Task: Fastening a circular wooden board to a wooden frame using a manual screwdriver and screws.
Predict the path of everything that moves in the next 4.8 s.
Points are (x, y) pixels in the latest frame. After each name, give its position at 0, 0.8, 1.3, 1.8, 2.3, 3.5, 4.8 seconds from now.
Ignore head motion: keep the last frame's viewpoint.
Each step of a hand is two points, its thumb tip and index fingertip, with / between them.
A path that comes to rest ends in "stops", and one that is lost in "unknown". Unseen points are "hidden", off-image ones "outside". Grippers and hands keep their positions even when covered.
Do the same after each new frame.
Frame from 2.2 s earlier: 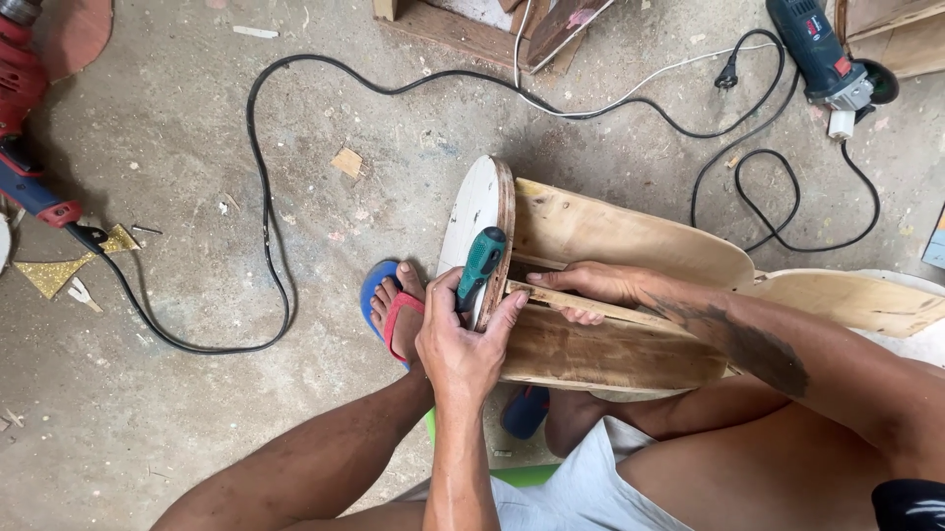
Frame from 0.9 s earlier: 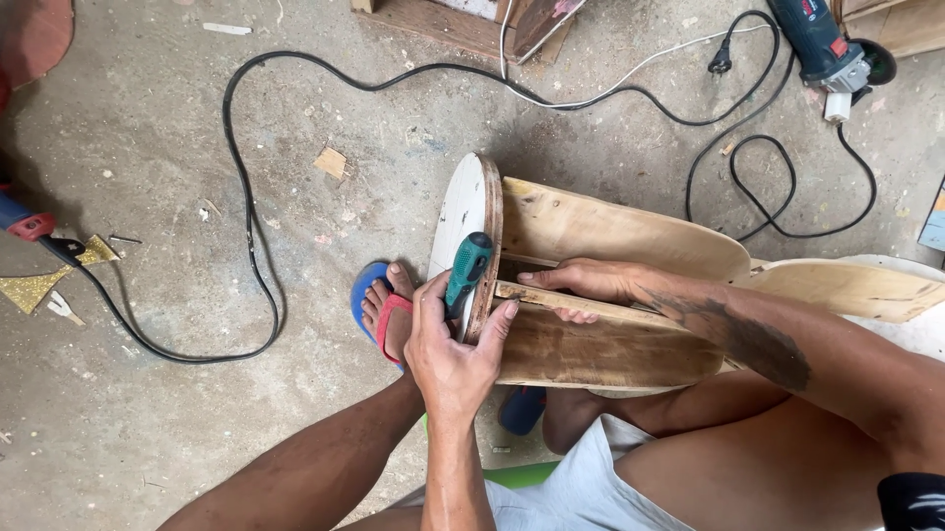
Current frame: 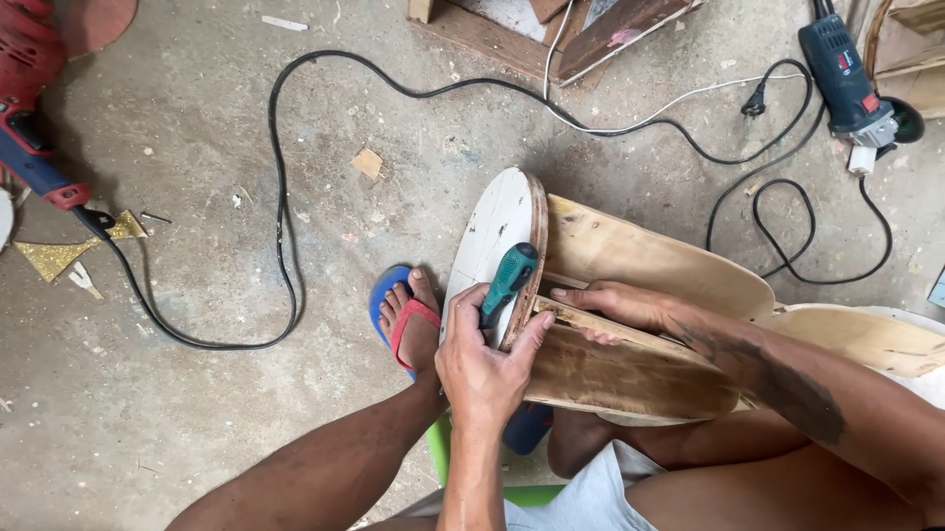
long narrow wooden slat: (673, 351) (668, 349) (690, 353) (694, 357) (696, 361) stops
right hand: (554, 293)/(583, 327) (554, 293)/(585, 332) (612, 339)/(548, 304) (590, 340)/(544, 305) (585, 338)/(544, 305) (585, 344)/(546, 303) (585, 343)/(565, 331)

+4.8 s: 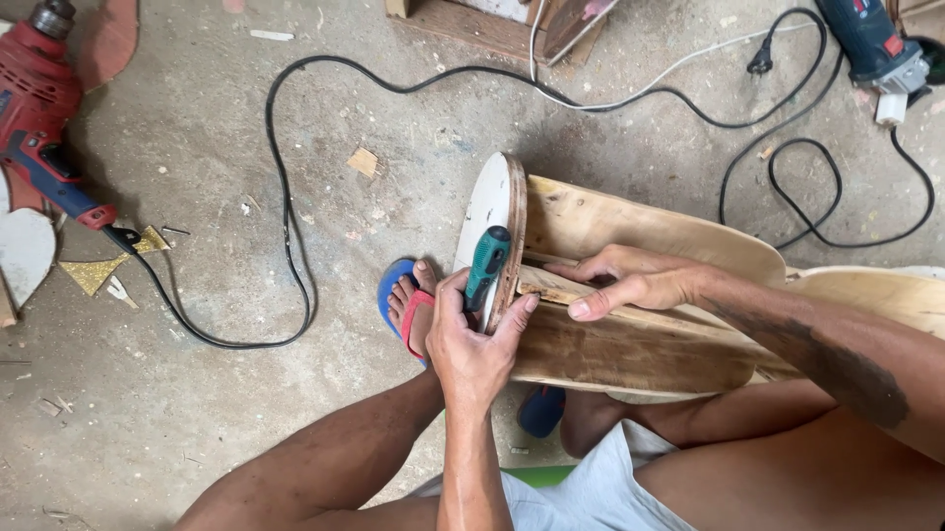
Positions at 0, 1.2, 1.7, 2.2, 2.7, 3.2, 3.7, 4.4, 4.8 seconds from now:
green-handled screwdriver: (486, 270) (490, 264) (489, 262) (480, 262) (485, 265) (484, 266) (480, 264) (429, 278) (285, 302)
wooden frame with round end boards: (654, 289) (644, 286) (644, 283) (645, 282) (643, 272) (643, 271) (647, 276) (661, 284) (651, 277)
long narrow wooden slat: (698, 332) (688, 311) (692, 309) (691, 307) (690, 300) (687, 299) (694, 307) (701, 311) (693, 300)
left hand: (535, 298)/(481, 278) (537, 300)/(484, 269) (529, 299)/(482, 264) (509, 296)/(481, 265) (522, 302)/(486, 271) (520, 302)/(485, 271) (508, 299)/(479, 268) (453, 286)/(437, 264) (297, 286)/(238, 280)
right hand: (575, 317)/(561, 308) (576, 312)/(581, 314) (580, 307)/(577, 307) (581, 306)/(550, 285) (580, 302)/(569, 301) (576, 304)/(561, 296) (579, 306)/(557, 295) (580, 304)/(567, 300) (587, 292)/(561, 287)

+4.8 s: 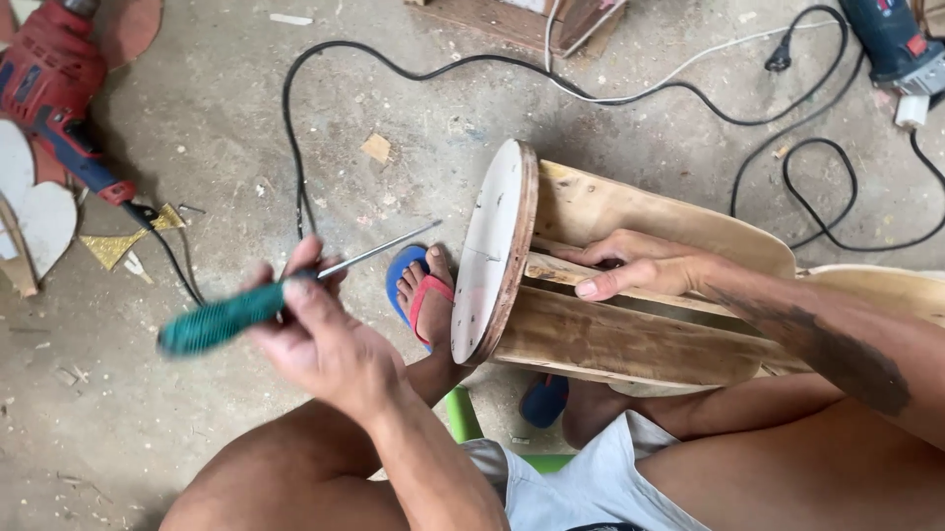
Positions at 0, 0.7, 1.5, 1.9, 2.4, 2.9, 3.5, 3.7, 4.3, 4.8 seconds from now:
green-handled screwdriver: (288, 294) (347, 238) (361, 243) (366, 234) (367, 228) (355, 237) (358, 242) (364, 241) (371, 248) (365, 227)
left hand: (300, 278)/(242, 270) (332, 227)/(248, 231) (291, 205)/(259, 220) (292, 192)/(269, 208) (291, 181)/(275, 182) (261, 197)/(260, 195) (216, 231)/(253, 221) (235, 214)/(258, 199) (230, 219)/(270, 230) (231, 213)/(273, 223)
right hand: (593, 292)/(566, 286) (591, 295)/(555, 272) (586, 303)/(556, 287) (586, 302)/(554, 289) (585, 301)/(556, 292) (589, 305)/(564, 291) (591, 295)/(573, 299) (587, 305)/(576, 308) (589, 303)/(561, 293) (607, 320)/(571, 295)

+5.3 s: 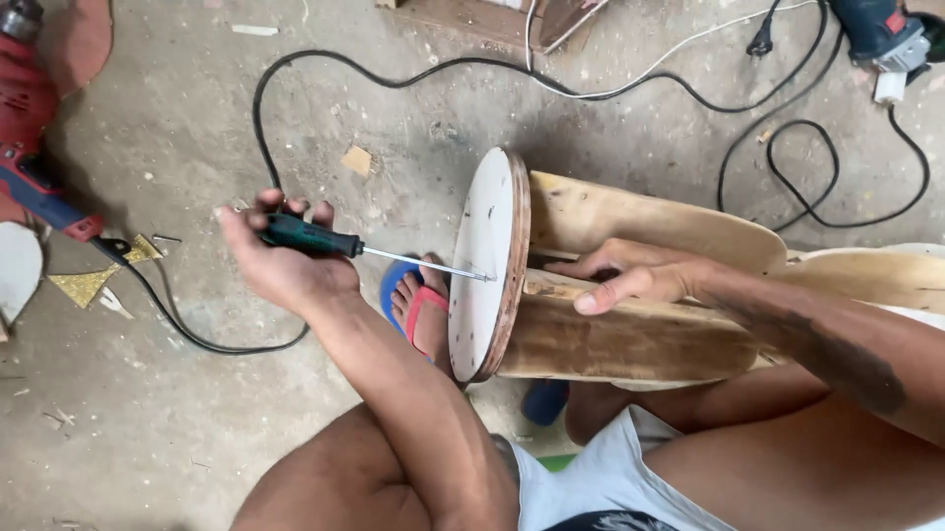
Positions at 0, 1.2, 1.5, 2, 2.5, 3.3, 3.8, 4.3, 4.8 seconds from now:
green-handled screwdriver: (356, 246) (354, 270) (331, 272) (343, 266) (355, 259) (340, 282) (338, 271) (342, 262) (345, 252)
left hand: (211, 205)/(247, 218) (215, 255)/(249, 240) (151, 281)/(207, 284) (181, 270)/(222, 277) (214, 255)/(250, 261) (185, 303)/(228, 310) (198, 276)/(224, 275) (194, 249)/(220, 229) (195, 235)/(224, 216)
right hand: (587, 303)/(570, 299) (586, 308)/(564, 297) (583, 306)/(543, 278) (575, 311)/(551, 294) (580, 315)/(559, 305) (585, 307)/(576, 304) (582, 310)/(569, 303) (580, 300)/(528, 282) (559, 263)/(562, 267)

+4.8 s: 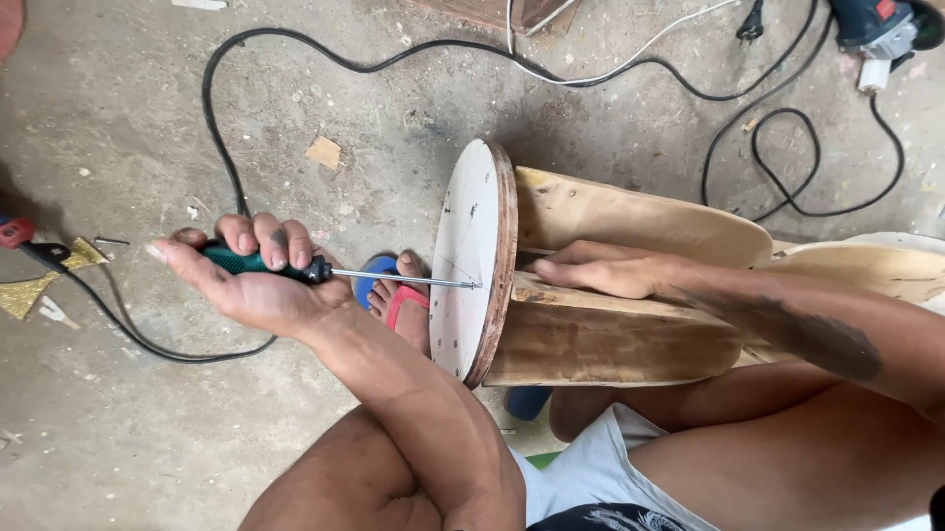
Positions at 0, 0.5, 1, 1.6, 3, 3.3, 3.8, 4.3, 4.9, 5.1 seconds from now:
green-handled screwdriver: (323, 270) (331, 291) (340, 271) (334, 265) (323, 279) (321, 265) (308, 259) (313, 273) (313, 268) (313, 257)
wooden frame with round end boards: (639, 283) (649, 283) (655, 278) (644, 282) (649, 274) (639, 276) (619, 300) (624, 291) stops
left hand: (151, 262)/(184, 238) (142, 324)/(196, 307) (140, 302)/(192, 280) (179, 249)/(197, 226) (133, 296)/(186, 299) (146, 270)/(173, 239) (134, 241)/(155, 214) (125, 288)/(169, 284) (126, 259)/(157, 245) (112, 246)/(143, 206)
right hand: (550, 268)/(551, 268) (527, 267)/(529, 285) (505, 268)/(515, 292) (577, 244)/(586, 265) (521, 242)/(550, 277) (517, 242)/(550, 278) (544, 287)/(507, 264) (538, 284)/(523, 297) (538, 296)/(548, 301) (548, 310)/(559, 300)

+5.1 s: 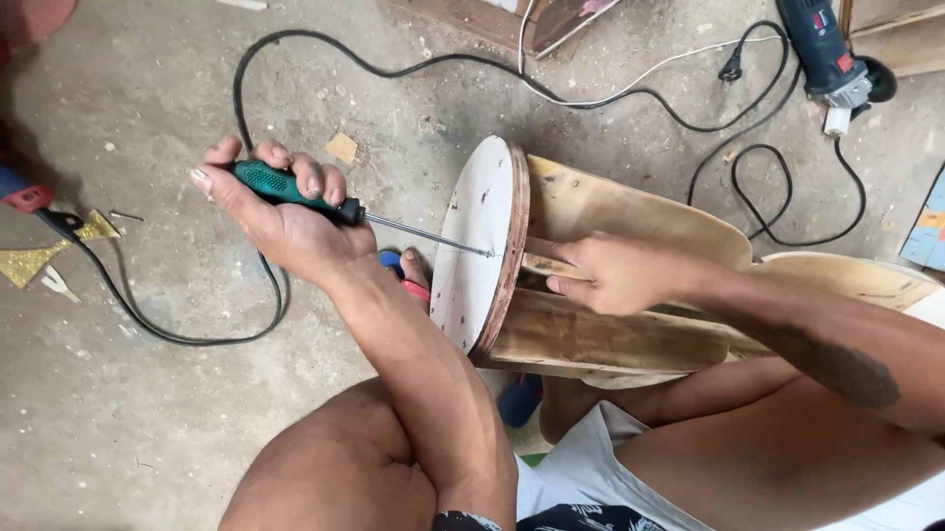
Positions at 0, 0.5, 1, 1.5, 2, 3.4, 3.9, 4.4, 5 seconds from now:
green-handled screwdriver: (356, 212) (357, 229) (358, 233) (359, 227) (358, 217) (375, 217) (381, 222) (381, 236) (376, 228)
wooden frame with round end boards: (632, 277) (672, 279) (705, 297) (689, 316) (693, 294) (649, 275) (645, 283) (645, 280) (647, 273)
long narrow wooden slat: (691, 311) (733, 288) (746, 297) (721, 291) (711, 292) (704, 293) (701, 298) (697, 294) (706, 288)
left hand: (192, 176)/(220, 148) (188, 212)/(225, 181) (190, 219)/(230, 184) (218, 213)/(248, 174) (216, 182)/(248, 160) (231, 182)/(274, 183) (245, 186)/(286, 182) (255, 189)/(285, 180) (255, 210)/(283, 217)
right hand: (557, 290)/(566, 286) (582, 287)/(568, 265) (547, 273)/(556, 247) (822, 308)/(780, 295) (758, 283)/(737, 271) (768, 282)/(772, 295) (760, 287)/(767, 299) (766, 284)/(770, 294) (770, 283)/(774, 293)

